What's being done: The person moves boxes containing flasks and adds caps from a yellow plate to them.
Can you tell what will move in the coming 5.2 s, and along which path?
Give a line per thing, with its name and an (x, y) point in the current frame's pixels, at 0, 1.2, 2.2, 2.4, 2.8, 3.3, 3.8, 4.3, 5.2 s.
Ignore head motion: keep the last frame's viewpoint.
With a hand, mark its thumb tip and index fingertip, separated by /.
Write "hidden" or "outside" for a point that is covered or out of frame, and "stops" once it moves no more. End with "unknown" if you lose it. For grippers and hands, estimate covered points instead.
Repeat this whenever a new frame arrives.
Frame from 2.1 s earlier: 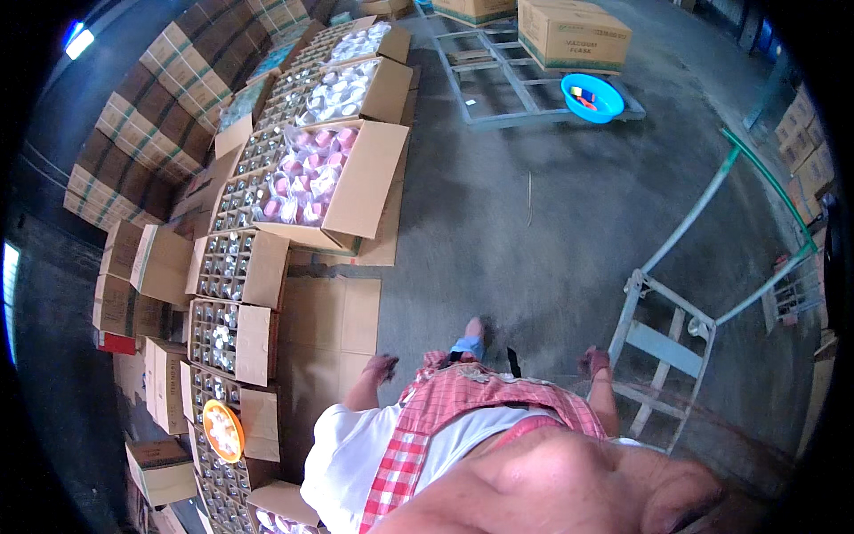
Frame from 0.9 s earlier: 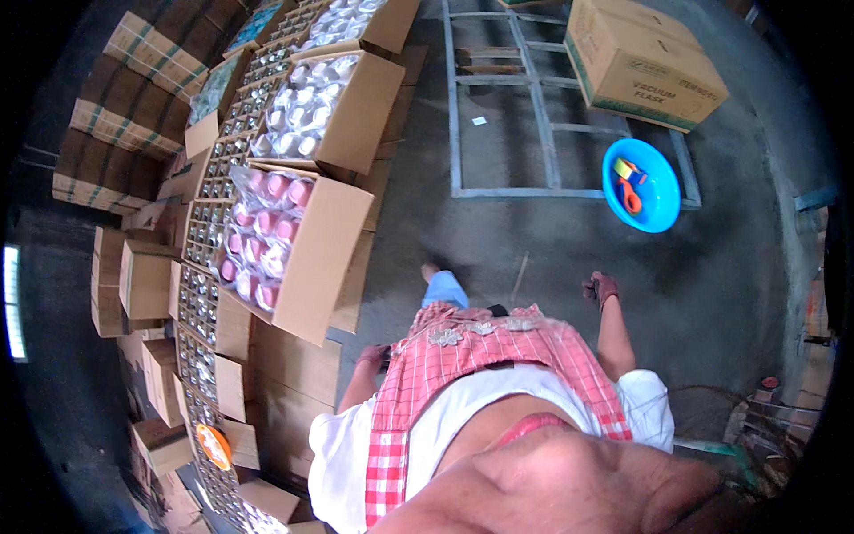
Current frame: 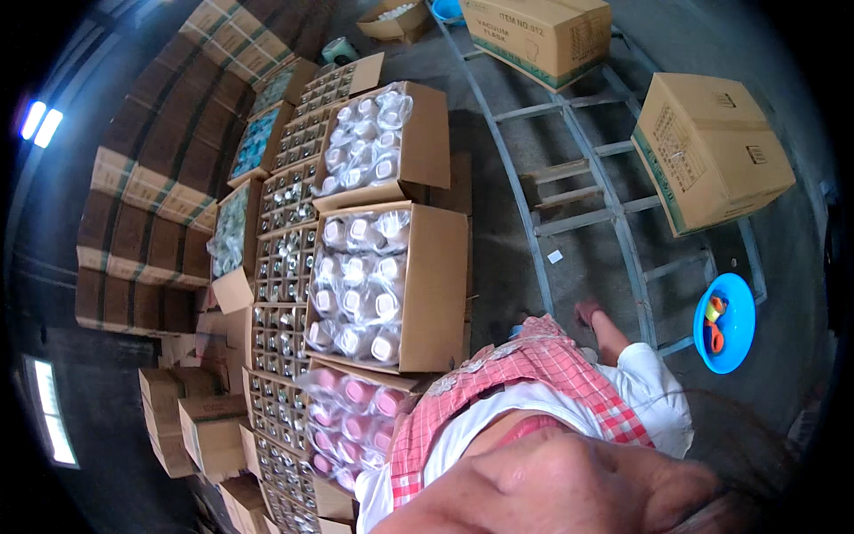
cardboard box of bagged pale flasks: (536, 35) (536, 35) (561, 41) (540, 48) (521, 78) (518, 52) (518, 45) stops
small utility knife: hidden (563, 125) (592, 75) (556, 76) (574, 70) (573, 68) (572, 40) outside (530, 24)
left hand: (419, 386)/(419, 386) (428, 95)/(430, 99) (478, 4)/(475, 9) (456, 7)/(454, 14) (436, 18)/(428, 22) (437, 20)/(432, 15) (446, 7)/(439, 5) (455, 11)/(449, 12) outside
right hand: (578, 319)/(580, 318) (566, 123)/(565, 125) (587, 73)/(590, 74) (551, 74)/(553, 74) (567, 66)/(570, 70) (566, 64)/(568, 69) (567, 39)/(572, 40) outside (528, 22)/(532, 26)

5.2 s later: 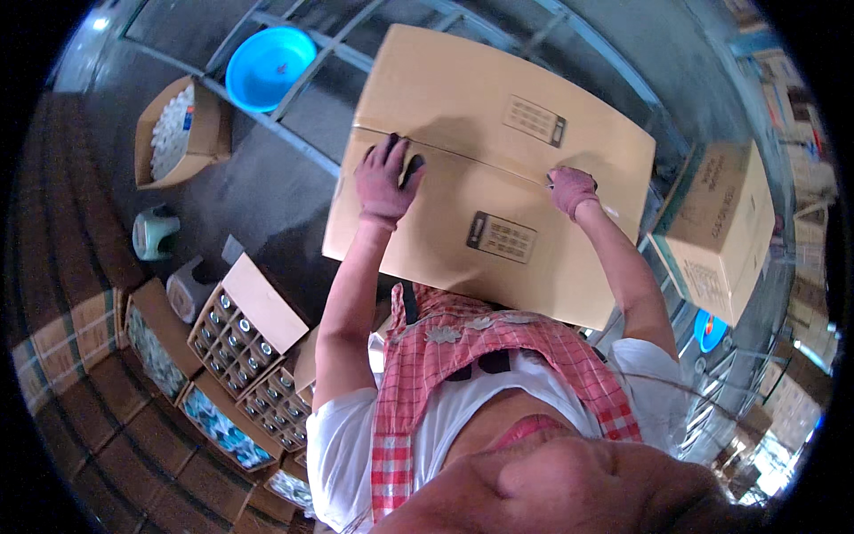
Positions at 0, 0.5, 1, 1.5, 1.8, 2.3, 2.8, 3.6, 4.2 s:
cardboard box of bagged pale flasks: (494, 174) (508, 183) (573, 244) (505, 284) (499, 210) (499, 195) (515, 168) (524, 196) (509, 203)
small utility knife: (550, 182) (648, 235) (656, 304) (559, 368) (545, 317) (548, 186) (685, 110) hidden hidden
left hand: (421, 170)/(404, 144) (486, 152)/(470, 143) (438, 317)/(460, 268) (378, 369)/(381, 353) (416, 317)/(408, 281) (457, 282)/(461, 264) (466, 245)/(458, 223) (347, 171)/(329, 167) (390, 146)/(386, 141)
right hand: (551, 182)/(552, 181) (645, 238)/(651, 235) (661, 313)/(661, 297) (555, 376)/(555, 369) (538, 326)/(540, 317) (549, 179)/(548, 177) (679, 138)/(659, 132) (684, 272)/(687, 267) (602, 256)/(602, 254)

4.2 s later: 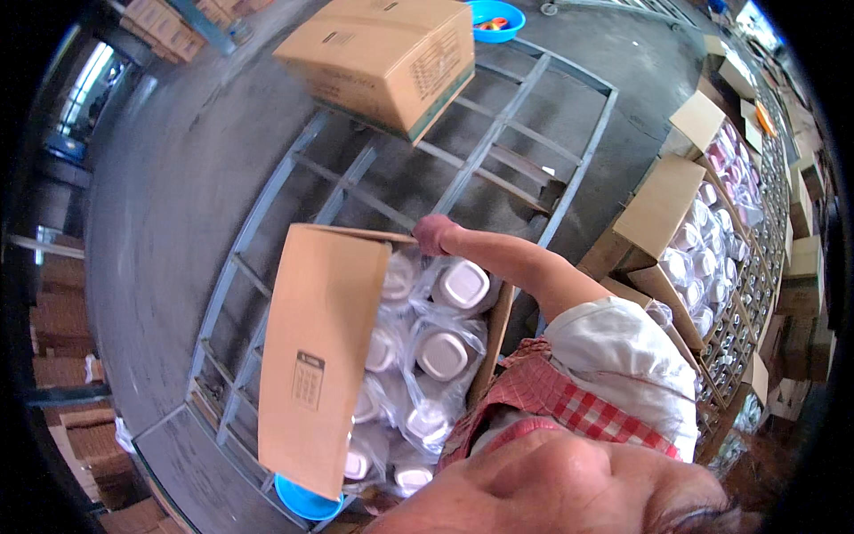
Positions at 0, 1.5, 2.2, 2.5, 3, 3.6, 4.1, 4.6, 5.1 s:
cardboard box of bagged pale flasks: (387, 363) (701, 179) (719, 164) (713, 141) (715, 103) (703, 81) (701, 69) (694, 78) (701, 86)
left hand: (359, 437)/(355, 439) (633, 83)/(629, 82) (678, 93)/(676, 94) (674, 72)/(672, 73) (682, 40)/(681, 41) (661, 25)/(659, 26) (645, 29)/(641, 27) (661, 60)/(657, 59) (688, 88)/(684, 87)
right hand: (428, 244)/(427, 241) (733, 303)/(733, 308) (733, 275)/(732, 283) (741, 228)/(741, 235) (734, 163)/(735, 169) (745, 120)/(746, 125) (750, 92)/(751, 94) (737, 80)/(736, 81) (739, 102)/(740, 104)

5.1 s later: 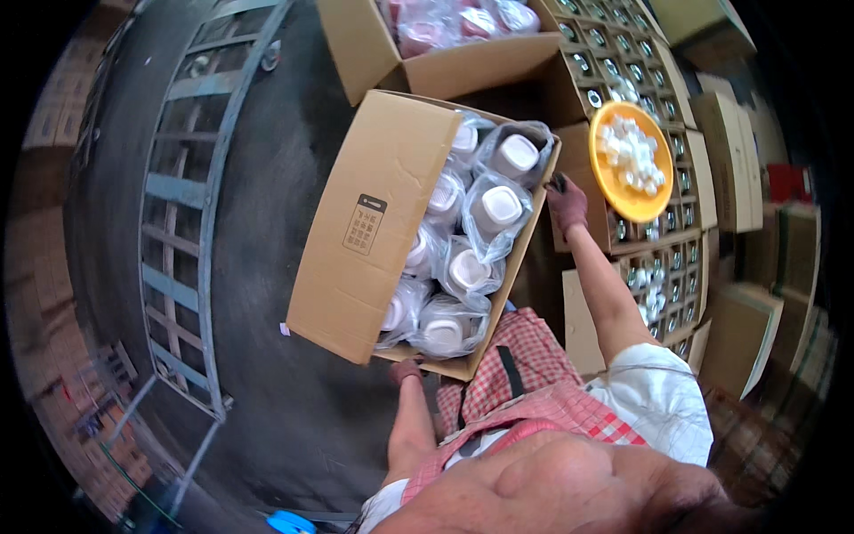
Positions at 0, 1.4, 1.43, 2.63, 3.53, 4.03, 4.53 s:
cardboard box of bagged pale flasks: (427, 234) (440, 215) (437, 213) (442, 190) (432, 198) stops
yellow plastic plate: (631, 160) (631, 160) (631, 160) (631, 160) (613, 192) (362, 277) (278, 209)
pile of white caps: (631, 154) (631, 154) (631, 154) (631, 154) (621, 172) (355, 265) (274, 197)
small utility knife: hidden hidden hidden (530, 256) (374, 381) hidden hidden
left hand: (414, 359)/(406, 363) (471, 380)/(443, 361) (454, 388)/(425, 371) (522, 254)/(527, 242) (388, 389)/(377, 380) (253, 441)/(251, 438) (165, 356)/(167, 354)
right hand: (547, 190)/(552, 181) (533, 171)/(545, 155) (534, 171)/(547, 155) (575, 217)/(561, 212) (606, 268)/(604, 258) (418, 339)/(422, 329) (321, 269)/(326, 265)

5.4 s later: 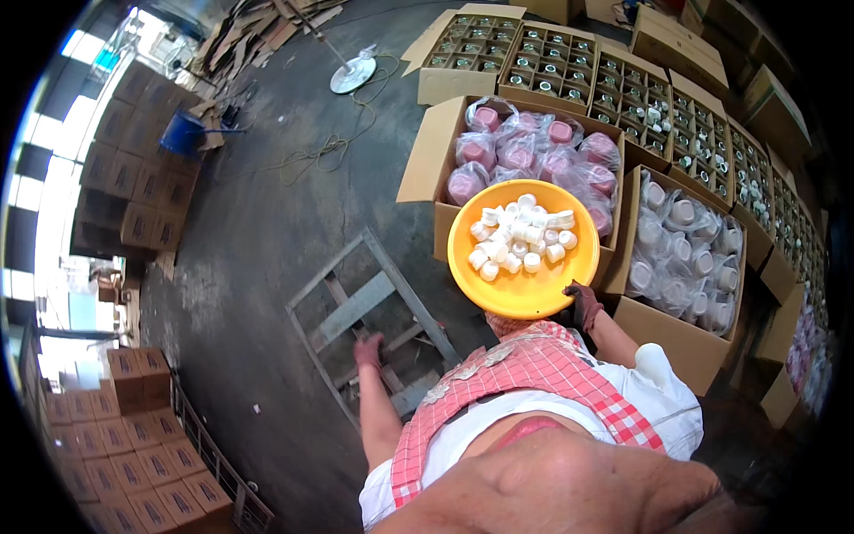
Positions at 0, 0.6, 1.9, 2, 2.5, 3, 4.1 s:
yellow plastic plate: (523, 250) (431, 145) (408, 58) (414, 53) (423, 54) (475, 44) (531, 57)
pile of white caps: (520, 236) (435, 141) (411, 56) (424, 46) (435, 48) (501, 42) (551, 60)
left hand: (378, 345)/(376, 346) (330, 291)/(329, 296) (379, 60)/(382, 56) (388, 54)/(391, 49) (402, 54)/(406, 50) (461, 32)/(467, 32) (418, 49)/(418, 52)
right hand: (559, 288)/(554, 284) (462, 185)/(464, 187) (421, 88)/(423, 92) (426, 83)/(429, 87) (431, 83)/(433, 88) (470, 75)/(471, 80) (514, 76)/(516, 83)

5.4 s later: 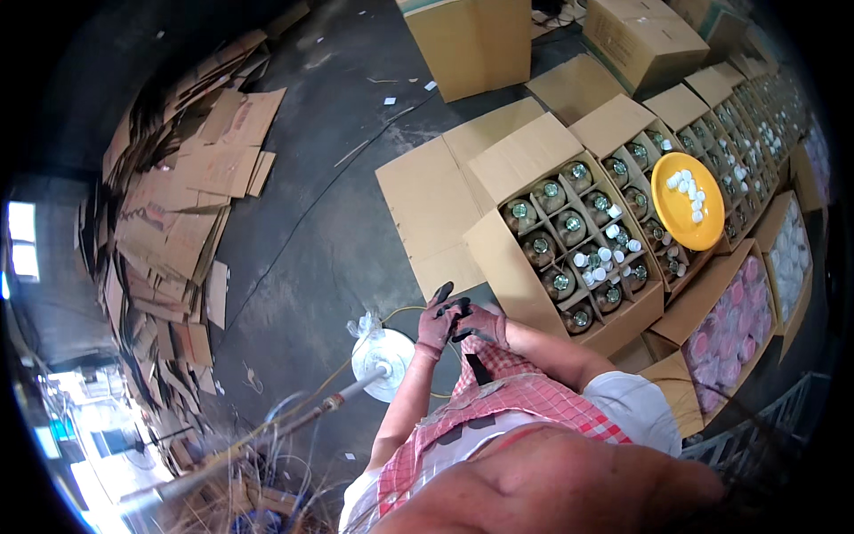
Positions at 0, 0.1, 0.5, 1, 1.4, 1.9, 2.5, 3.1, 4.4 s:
small utility knife: (456, 315) (461, 290) (465, 153) (486, 103) (551, 80) (617, 47) (666, 79) (662, 85) (720, 42)
cardboard box with teal stripe: (470, 43) (470, 43) (470, 43) (470, 43) (459, 19) (449, 28) (453, 15) (453, 15) hidden
left hand: (458, 306)/(458, 299) (461, 283)/(462, 278) (388, 179)/(390, 180) (360, 157)/(357, 160) (462, 5)/(459, 5) (486, 15)/(482, 18) outside/(533, 1) (574, 11)/(570, 12) outside
right hand: (452, 326)/(443, 317) (451, 306)/(444, 300) (465, 153)/(458, 156) (480, 100)/(479, 101) (549, 77)/(547, 81) (616, 43)/(614, 49) (661, 75)/(661, 75) (661, 82)/(659, 83) (717, 40)/(717, 42)

